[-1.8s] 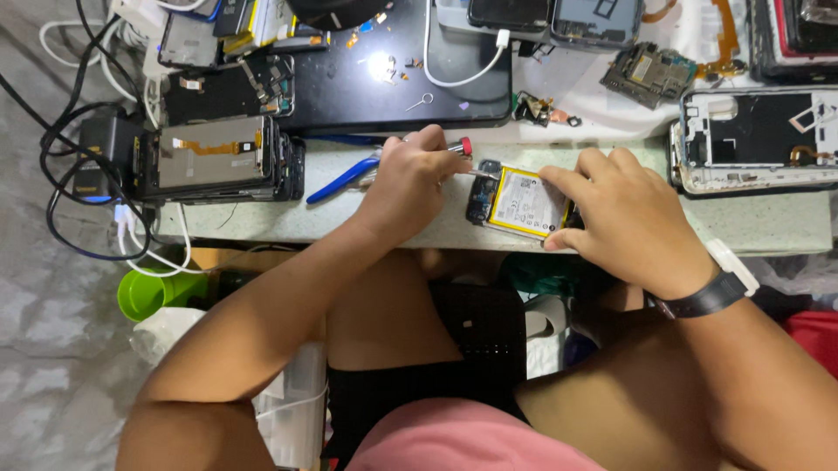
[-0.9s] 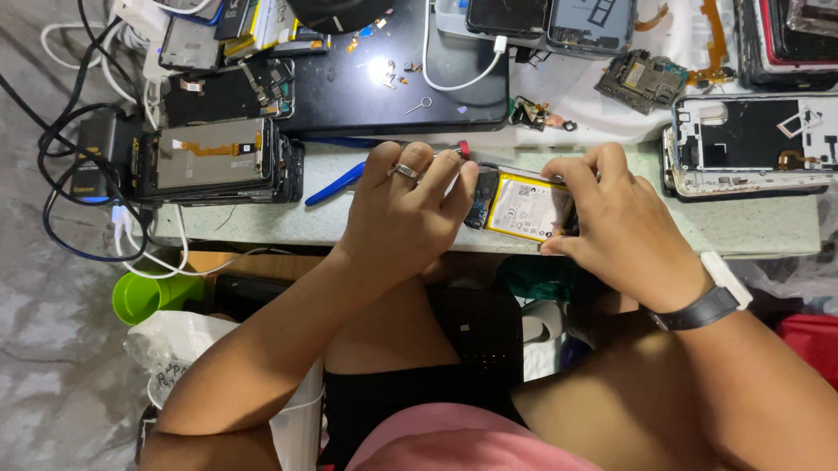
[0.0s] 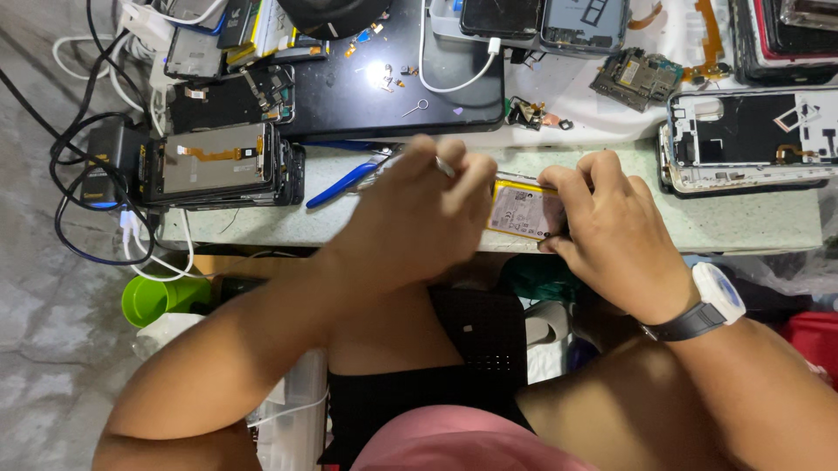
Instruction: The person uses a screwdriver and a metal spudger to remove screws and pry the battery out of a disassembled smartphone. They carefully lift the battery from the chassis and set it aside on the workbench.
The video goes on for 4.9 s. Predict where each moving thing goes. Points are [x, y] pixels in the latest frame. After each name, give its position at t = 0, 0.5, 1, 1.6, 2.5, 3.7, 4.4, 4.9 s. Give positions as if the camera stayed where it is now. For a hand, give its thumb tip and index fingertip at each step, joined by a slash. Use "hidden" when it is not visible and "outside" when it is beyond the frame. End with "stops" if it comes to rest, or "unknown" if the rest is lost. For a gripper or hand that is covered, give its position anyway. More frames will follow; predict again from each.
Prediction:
flat metal spudger: [446, 167] hidden hidden hidden [470, 157] hidden hidden hidden
left hand: [470, 198]/[461, 187] [461, 199]/[460, 178] [469, 163]/[449, 175] [475, 197]/[465, 175] [449, 148]/[476, 162] [463, 187]/[468, 165] [465, 195]/[463, 178] [474, 180]/[463, 173]

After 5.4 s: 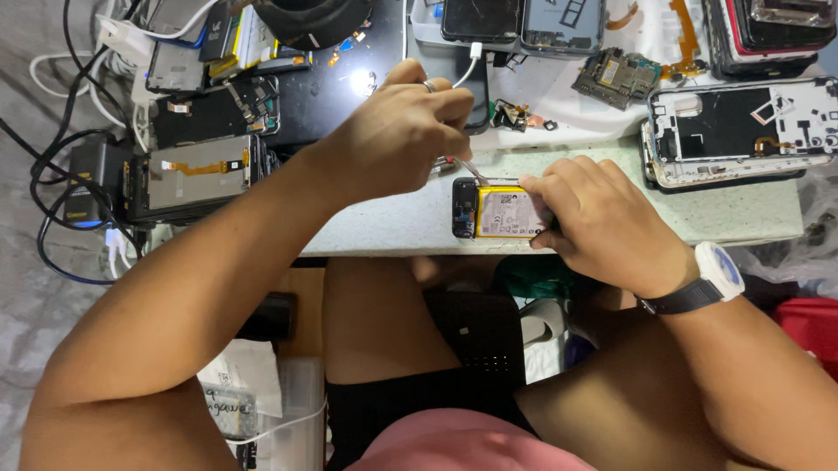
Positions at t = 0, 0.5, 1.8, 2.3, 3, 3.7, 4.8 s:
flat metal spudger: [461, 160] hidden [459, 161] hidden hidden [463, 155] [426, 214]
left hand: [453, 149]/[464, 164] [454, 198]/[444, 183] [453, 160]/[464, 166] [452, 207]/[447, 194] [460, 170]/[447, 175] [452, 155]/[467, 165] [411, 232]/[426, 208]

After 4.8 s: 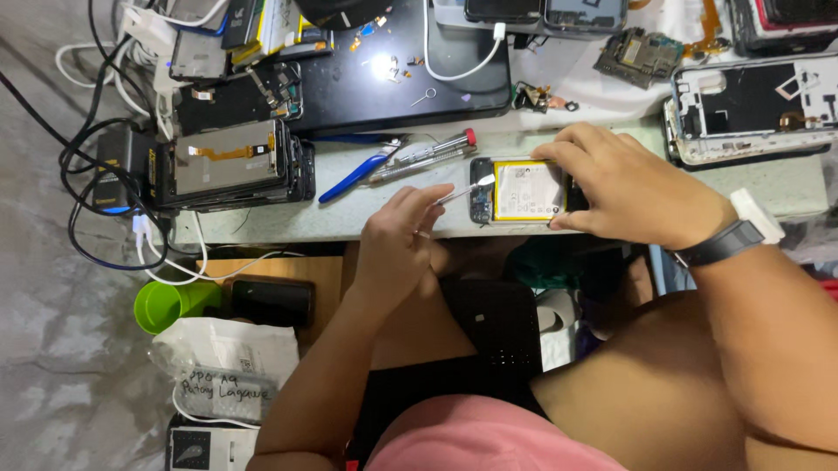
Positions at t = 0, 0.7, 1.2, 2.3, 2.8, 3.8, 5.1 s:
flat metal spudger: [448, 198] [456, 209] [461, 208] [468, 213] [461, 216] hidden [471, 241]
left hand: [432, 217]/[448, 192] [436, 243]/[452, 209] [434, 234]/[453, 205] [444, 240]/[447, 223] [440, 247]/[451, 217] [496, 231]/[494, 234] [459, 263]/[476, 239]
right hand: [557, 227]/[538, 153] [583, 207]/[576, 184] [587, 207]/[583, 188] [581, 220]/[586, 197] [551, 227]/[546, 180] [552, 225]/[545, 180] [564, 238]/[545, 195]

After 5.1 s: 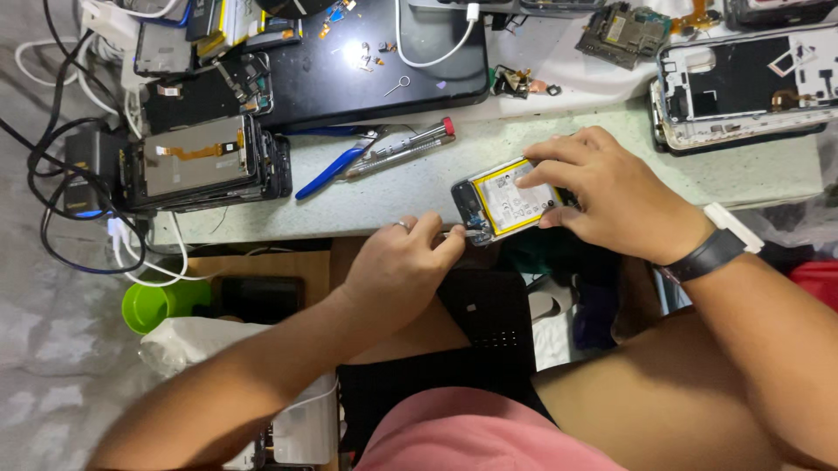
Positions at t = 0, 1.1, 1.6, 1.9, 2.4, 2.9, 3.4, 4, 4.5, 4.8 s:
opened smartphone with yellow-edged battery: [526, 190] [525, 189] [523, 191] [524, 190] [526, 194] [522, 201] [508, 182] [524, 186] [533, 189] [535, 190]
flat metal spudger: [450, 234] [457, 234] [455, 240] [450, 229] [434, 191] [435, 197] [432, 205] [450, 213] hidden hidden
left hand: [439, 257]/[456, 232] [441, 252]/[459, 238] [440, 253]/[461, 241] [446, 247]/[447, 243] [430, 211]/[431, 202] [431, 215]/[427, 213] [429, 222]/[425, 224] [445, 233]/[440, 236] [464, 230]/[454, 232] [464, 231]/[454, 233]
right hand: [546, 228]/[526, 184] [544, 226]/[522, 187] [546, 223]/[522, 185] [545, 220]/[517, 183] [507, 254]/[510, 182] [514, 256]/[497, 196] [513, 247]/[492, 201] [506, 235]/[508, 197] stops

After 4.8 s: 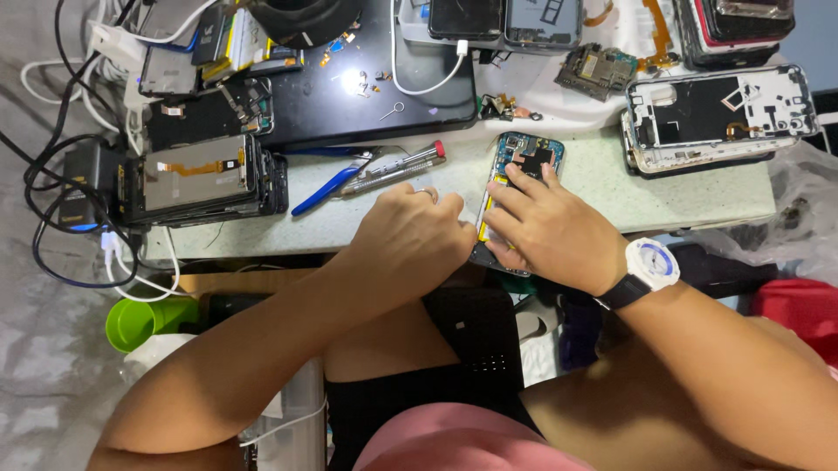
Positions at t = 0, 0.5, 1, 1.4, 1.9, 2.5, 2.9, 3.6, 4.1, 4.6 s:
flat metal spudger: hidden hidden hidden [451, 240] [476, 240] [491, 250] [490, 254] [484, 262] [490, 249] [482, 257]
left hand: [452, 241]/[442, 243] [448, 251]/[439, 252] [448, 246]/[439, 246] [429, 257]/[448, 243] [459, 259]/[456, 257] [471, 284]/[479, 249] [472, 284]/[483, 250] [471, 288]/[484, 255] [477, 270]/[476, 259] [460, 288]/[482, 252]
right hand: [494, 245]/[494, 214] [493, 243]/[492, 210] [494, 243]/[494, 213] [500, 247]/[494, 217] [512, 251]/[500, 227] [524, 245]/[523, 210] [520, 250]/[519, 206] [523, 247]/[513, 211] [525, 245]/[514, 209] [530, 236]/[514, 207]

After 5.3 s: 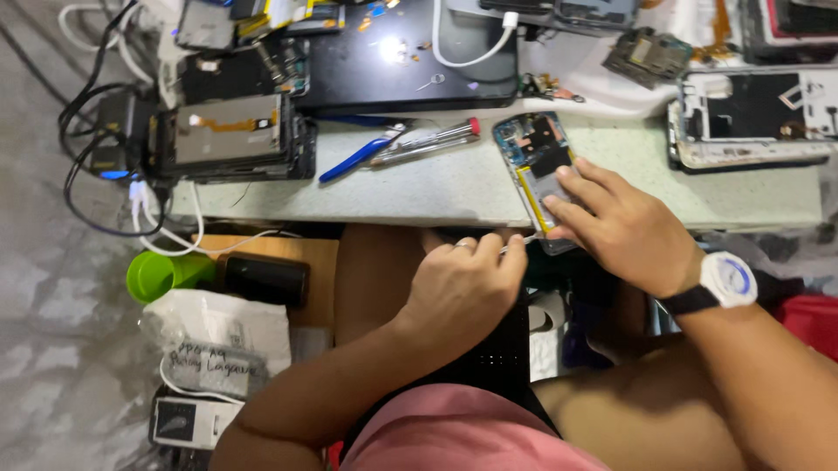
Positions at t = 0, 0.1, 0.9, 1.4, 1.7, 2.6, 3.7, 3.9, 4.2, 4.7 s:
opened smartphone with yellow-edged battery: [545, 182] [542, 181] [571, 160] [568, 166] [569, 169] [568, 167] [568, 163] [568, 161] [572, 158] [576, 161]
flat metal spudger: [512, 246] [522, 242] [546, 262] [550, 270] [548, 266] [555, 280] [551, 277] [552, 276] [550, 280] [583, 287]
slim metal tool with dark grip: [422, 154] [422, 154] [422, 154] [440, 149] [457, 151] [516, 228] [568, 191] [560, 211] [551, 231] [532, 243]
left hand: [501, 273]/[506, 247] [505, 269]/[501, 258] [411, 165]/[416, 148] [425, 159]/[434, 150] [448, 172]/[459, 143] [506, 247]/[497, 241] [573, 208]/[570, 191] [582, 217]/[579, 202] [531, 259]/[541, 251] [526, 259]/[514, 254]
right hand: [555, 238]/[549, 198] [547, 249]/[544, 202] [570, 248]/[553, 220] [575, 245]/[561, 220] [559, 244]/[563, 225] [575, 248]/[562, 228] [567, 244]/[561, 226] [570, 244]/[567, 230] [571, 243]/[568, 228] [576, 242]/[576, 224]

